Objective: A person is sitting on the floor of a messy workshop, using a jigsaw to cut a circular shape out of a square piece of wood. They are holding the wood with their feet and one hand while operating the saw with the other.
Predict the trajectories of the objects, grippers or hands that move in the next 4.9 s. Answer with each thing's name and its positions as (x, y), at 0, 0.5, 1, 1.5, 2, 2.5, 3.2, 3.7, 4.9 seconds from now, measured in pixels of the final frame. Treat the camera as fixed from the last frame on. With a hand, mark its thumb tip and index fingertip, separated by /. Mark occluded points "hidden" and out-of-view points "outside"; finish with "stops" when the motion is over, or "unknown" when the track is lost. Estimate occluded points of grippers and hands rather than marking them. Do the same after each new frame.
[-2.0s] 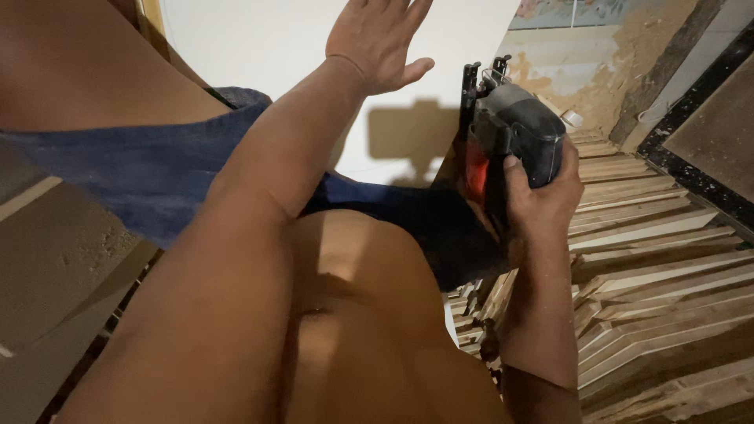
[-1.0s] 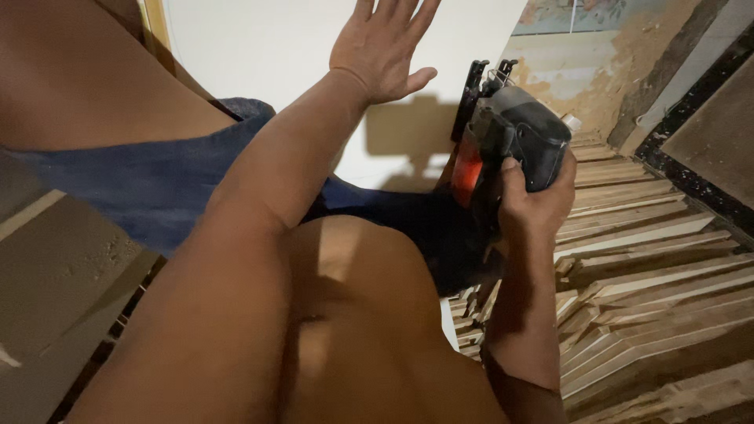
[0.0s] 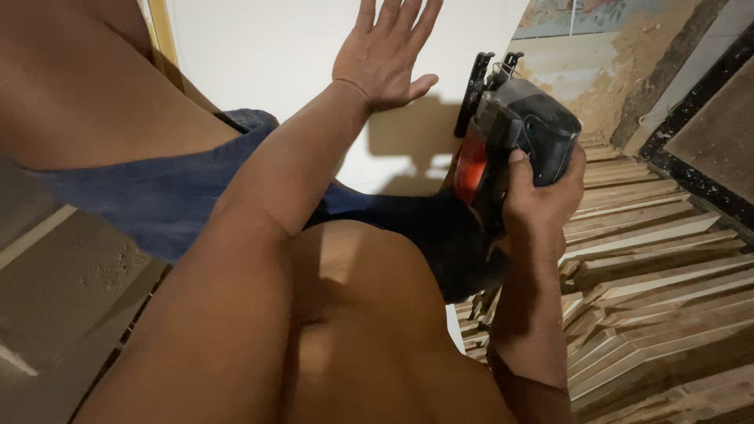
black and red jigsaw: (515, 133) (520, 126) (525, 119) (529, 113) (534, 104) (538, 98) (543, 86) (548, 76) (557, 54)
white wooden board: (330, 59) (332, 57) (333, 56) (333, 53) (334, 50) (334, 47) (335, 42) (335, 40) (337, 33)
right hand: (521, 155)/(554, 135) (528, 147)/(562, 126) (532, 139)/(572, 116) (536, 131)/(578, 109) (539, 123)/(585, 99) (543, 115)/(584, 91) (551, 106)/(594, 75) (554, 97)/(598, 65) (564, 74)/(611, 39)

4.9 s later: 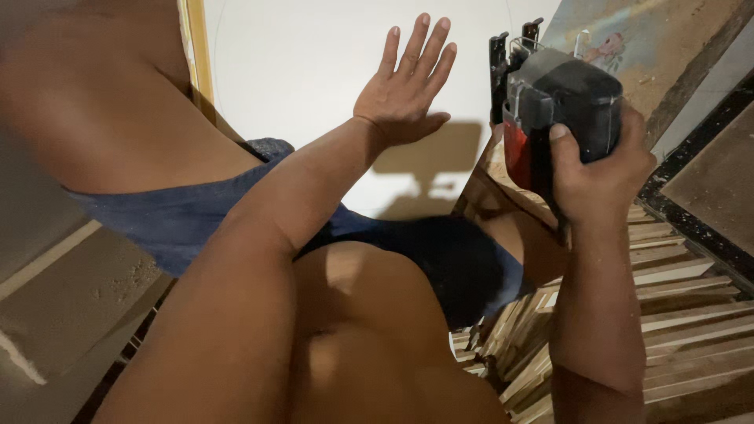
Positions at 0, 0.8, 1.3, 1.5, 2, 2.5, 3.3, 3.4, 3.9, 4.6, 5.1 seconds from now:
black and red jigsaw: (556, 111) (559, 95) (560, 86) (561, 83) (562, 72) (563, 60) (565, 35) (565, 31) (559, 23) (560, 8) outside
right hand: (562, 129)/(606, 102) (566, 115)/(616, 81) (568, 106)/(616, 68) (570, 103)/(616, 63) (569, 91)/(617, 47) (570, 77)/(619, 35) (572, 55)/(622, 2) (573, 54)/outside (573, 44)/outside (573, 29)/outside (573, 20)/outside

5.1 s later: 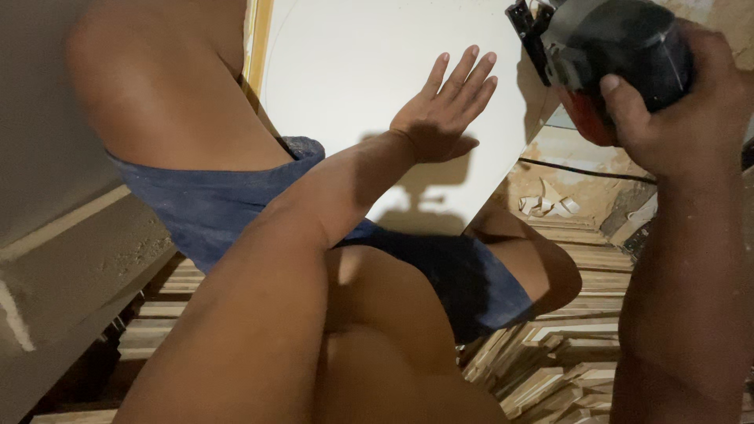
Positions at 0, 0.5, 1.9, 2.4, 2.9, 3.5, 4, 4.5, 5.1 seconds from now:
black and red jigsaw: (606, 59) (606, 49) (601, 31) (591, 36) (587, 30) (578, 24) (583, 16) (592, 1) outside
left hand: (473, 145)/(492, 79) (472, 146)/(494, 79) (469, 143)/(494, 77) (471, 145)/(492, 79) (468, 144)/(490, 79) (468, 145)/(491, 79) (471, 146)/(493, 80) (476, 145)/(499, 80) (477, 150)/(492, 101)
right hand: (616, 80)/(665, 28) (616, 72)/(668, 20) (612, 43)/outside (601, 45)/(621, 23) (596, 37)/(610, 0) (589, 33)/(591, 8) (596, 19)/outside (606, 3)/outside outside

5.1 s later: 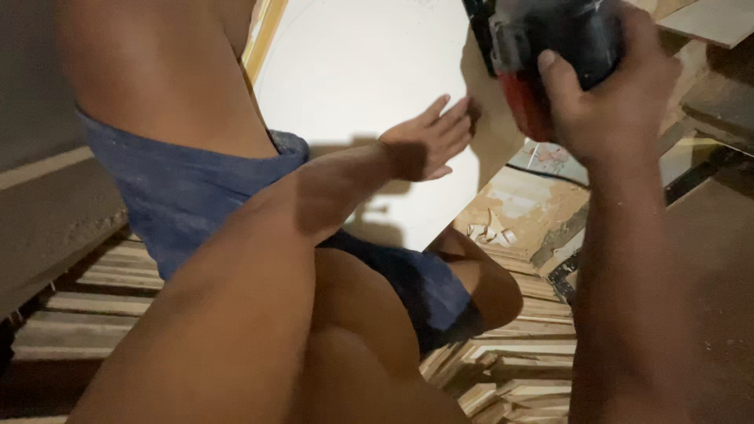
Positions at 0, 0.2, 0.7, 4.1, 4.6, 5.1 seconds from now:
black and red jigsaw: (548, 53) (539, 50) (527, 21) (483, 252) (484, 247) (488, 243)
left hand: (451, 173)/(471, 131) (445, 184)/(467, 144) (447, 186)/(440, 164) unknown
right hand: (551, 54)/(594, 23) (543, 48)/(587, 16) (508, 40)/(558, 17) (486, 269)/(519, 263) (488, 265)/(522, 257) (492, 263)/(523, 253)

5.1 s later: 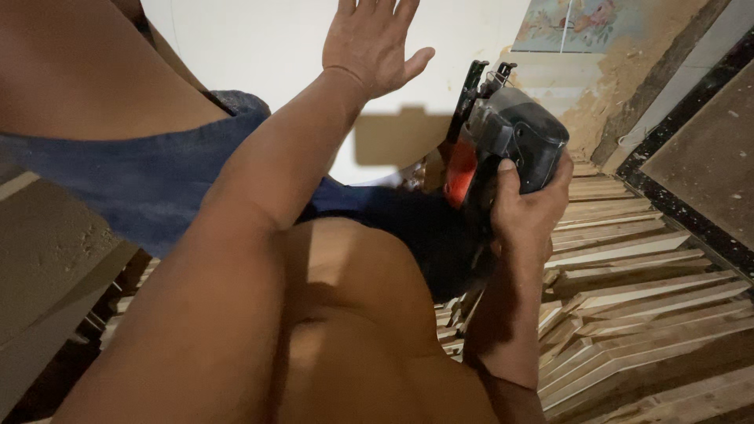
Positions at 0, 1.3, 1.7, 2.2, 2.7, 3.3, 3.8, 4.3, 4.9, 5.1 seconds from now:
black and red jigsaw: (503, 141) (516, 121) (521, 114) (523, 105) (529, 93) (539, 78) (542, 65) (546, 52) (550, 36) (552, 30)
white wooden board: hidden (328, 51) (328, 47) (328, 45) (329, 46) (331, 41) (333, 40) (333, 36) (336, 30) (336, 29)
right hand: (511, 165)/(551, 141) (523, 144)/(563, 121) (528, 136)/(577, 109) (533, 127)/(577, 100) (541, 114)/(590, 83) (547, 100)/(600, 65) (554, 86)/(610, 46) (560, 74)/(612, 32) (566, 59)/(615, 13) (568, 54)/(622, 4)

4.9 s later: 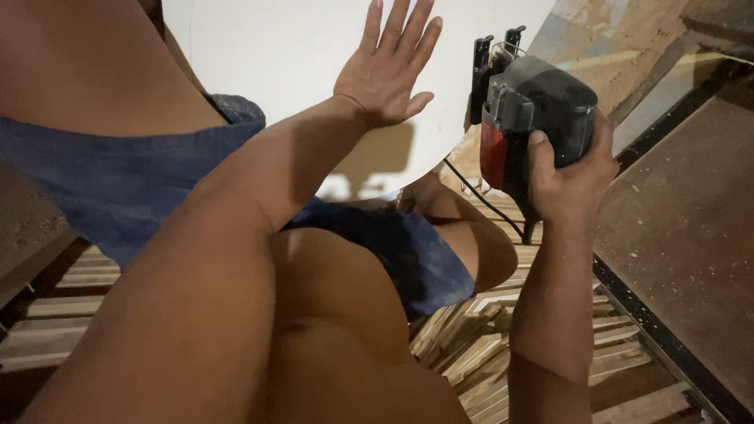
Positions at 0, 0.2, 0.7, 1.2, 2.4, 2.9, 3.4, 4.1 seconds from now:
black and red jigsaw: (533, 113) (534, 109) (539, 97) (542, 89) (549, 64) (548, 55) (549, 46) (547, 26)
white wooden board: (344, 62) (345, 61) (345, 61) (347, 59) (347, 53) (348, 49) (347, 43) (346, 41)
right hand: (543, 135)/(583, 108) (545, 131)/(588, 102) (548, 118)/(595, 89) (552, 108)/(593, 77) (558, 82)/(602, 44) (559, 76)/(603, 35) (559, 68)/(608, 22) (561, 47)/outside

